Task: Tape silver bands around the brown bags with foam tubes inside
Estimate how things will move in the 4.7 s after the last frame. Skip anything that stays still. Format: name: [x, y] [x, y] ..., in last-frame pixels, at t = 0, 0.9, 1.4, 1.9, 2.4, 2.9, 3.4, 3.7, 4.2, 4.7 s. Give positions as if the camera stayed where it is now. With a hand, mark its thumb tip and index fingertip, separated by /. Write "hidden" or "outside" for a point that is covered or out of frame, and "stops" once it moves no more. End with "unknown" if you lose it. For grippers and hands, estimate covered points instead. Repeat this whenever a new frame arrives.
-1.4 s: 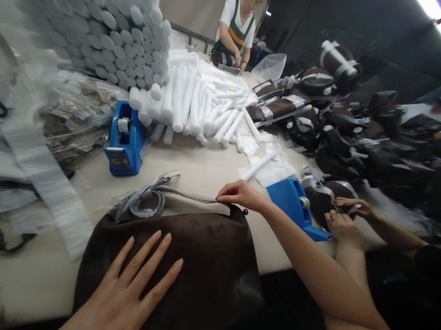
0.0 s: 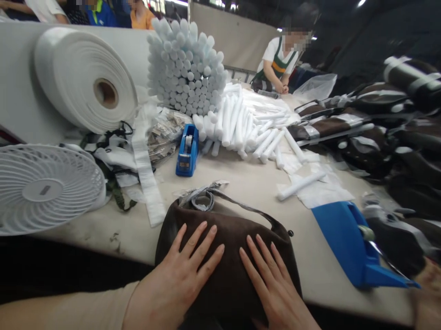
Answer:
brown leather bag: [226, 261] [235, 240] [238, 244] [247, 237] [236, 242] [234, 246] [229, 242] [231, 223] [229, 221] [234, 219]
left hand: [184, 294]/[223, 251] [211, 176]/[205, 181] [218, 181]/[212, 179] [212, 291]/[236, 209] [202, 273]/[238, 228] [211, 262]/[236, 250] [204, 266]/[230, 263] [203, 236]/[229, 215] [205, 233]/[230, 229] [238, 246]/[244, 212]
right hand: [263, 303]/[241, 254] [205, 236]/[216, 203] [206, 239]/[214, 208] [214, 246]/[220, 208] [254, 272]/[242, 228] [260, 276]/[240, 253] [255, 275]/[236, 258] [261, 244]/[243, 223] [243, 241]/[227, 223] [242, 249]/[230, 225]

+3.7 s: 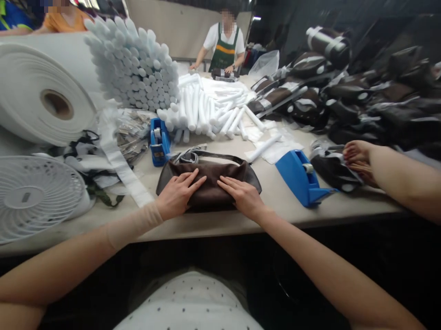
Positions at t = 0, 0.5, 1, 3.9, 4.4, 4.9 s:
brown leather bag: [209, 186] [207, 186] [210, 182] hidden [207, 171] [205, 183]
left hand: [189, 204]/[205, 180] [191, 201]/[209, 191] [215, 197]/[215, 173] unknown
right hand: [235, 194]/[218, 184] [222, 198]/[206, 187] [224, 204]/[208, 188] unknown

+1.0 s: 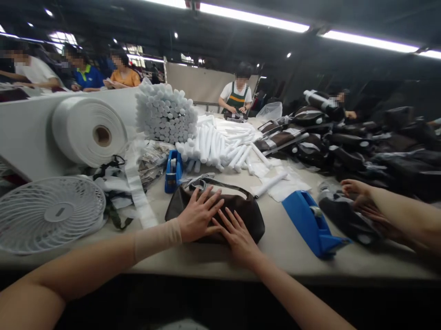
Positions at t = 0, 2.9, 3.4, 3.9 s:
brown leather bag: [215, 215] hidden [213, 204] [210, 216]

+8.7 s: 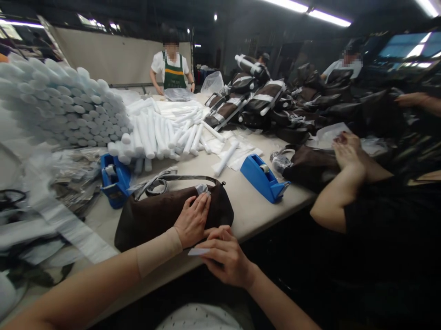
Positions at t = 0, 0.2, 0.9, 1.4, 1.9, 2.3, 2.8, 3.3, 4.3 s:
silver band: [200, 249] [201, 222] [201, 217] [202, 213] stops
left hand: [215, 221]/[212, 197] [210, 218]/[214, 200] [196, 199]/[194, 187] [202, 212]/[206, 212] [204, 220]/[208, 213] [203, 220]/[208, 213] [203, 221]/[206, 213] [204, 221]/[206, 215] [188, 233]/[205, 214]
right hand: [204, 256]/[195, 252] [204, 222]/[200, 219] [200, 205]/[200, 203] [205, 201]/[206, 201] [206, 187]/[207, 187] [205, 182]/[207, 183] [207, 214]/[204, 213] [211, 218]/[208, 216] [216, 229]/[213, 229]

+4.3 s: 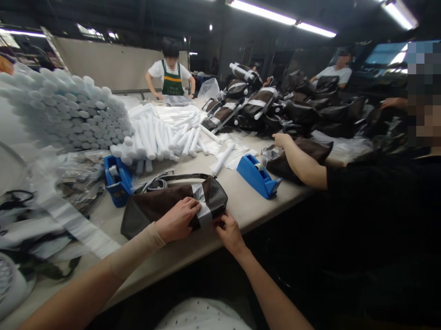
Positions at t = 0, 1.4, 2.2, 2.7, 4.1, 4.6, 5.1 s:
left hand: [189, 226]/[204, 209] [208, 213]/[209, 204] [204, 194]/[205, 195] [206, 200]/[207, 200] [214, 213]/[213, 196] unknown
right hand: [215, 223]/[212, 223] [220, 210]/[214, 203] [221, 211]/[207, 205] [220, 208]/[210, 201] [118, 177]/[124, 179] [108, 182]/[114, 183] [112, 178]/[119, 184]

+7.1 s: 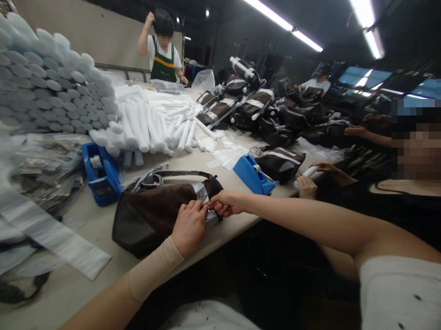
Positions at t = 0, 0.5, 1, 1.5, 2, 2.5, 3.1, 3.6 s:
brown leather bag: [167, 216] [169, 215] [170, 213] [170, 214] [171, 213] [171, 214] [172, 214] [176, 212]
left hand: [204, 214]/[209, 209] [205, 215]/[207, 215] [204, 215]/[206, 216] [204, 216]/[207, 213] [204, 216]/[206, 216] [199, 217]/[205, 202] [196, 216]/[199, 192] [172, 222]/[174, 204]
right hand: [207, 205]/[213, 205] [211, 203]/[210, 205] [217, 206]/[211, 208] [210, 211]/[207, 211] [206, 227]/[208, 225] [203, 238]/[202, 207] [204, 242]/[202, 203] [223, 215]/[218, 198]

